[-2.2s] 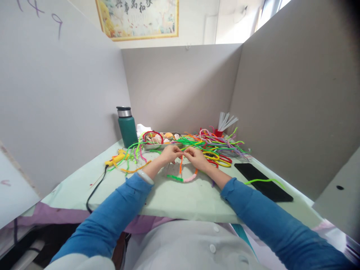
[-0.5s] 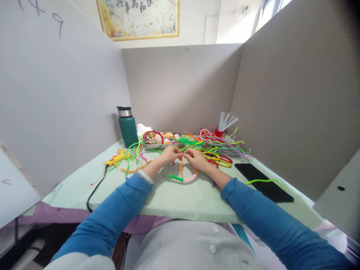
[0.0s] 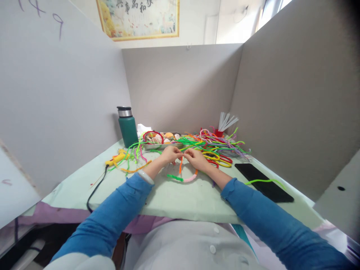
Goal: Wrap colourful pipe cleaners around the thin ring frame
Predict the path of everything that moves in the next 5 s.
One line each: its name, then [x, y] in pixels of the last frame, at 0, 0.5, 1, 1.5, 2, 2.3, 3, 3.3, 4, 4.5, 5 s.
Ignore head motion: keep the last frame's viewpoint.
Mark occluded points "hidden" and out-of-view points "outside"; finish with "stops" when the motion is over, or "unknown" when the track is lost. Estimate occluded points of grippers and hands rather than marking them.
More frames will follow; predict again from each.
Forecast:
orange pipe cleaner: [182, 159] [182, 160] [182, 160] [182, 159] [183, 159] [185, 155] [182, 150] stops

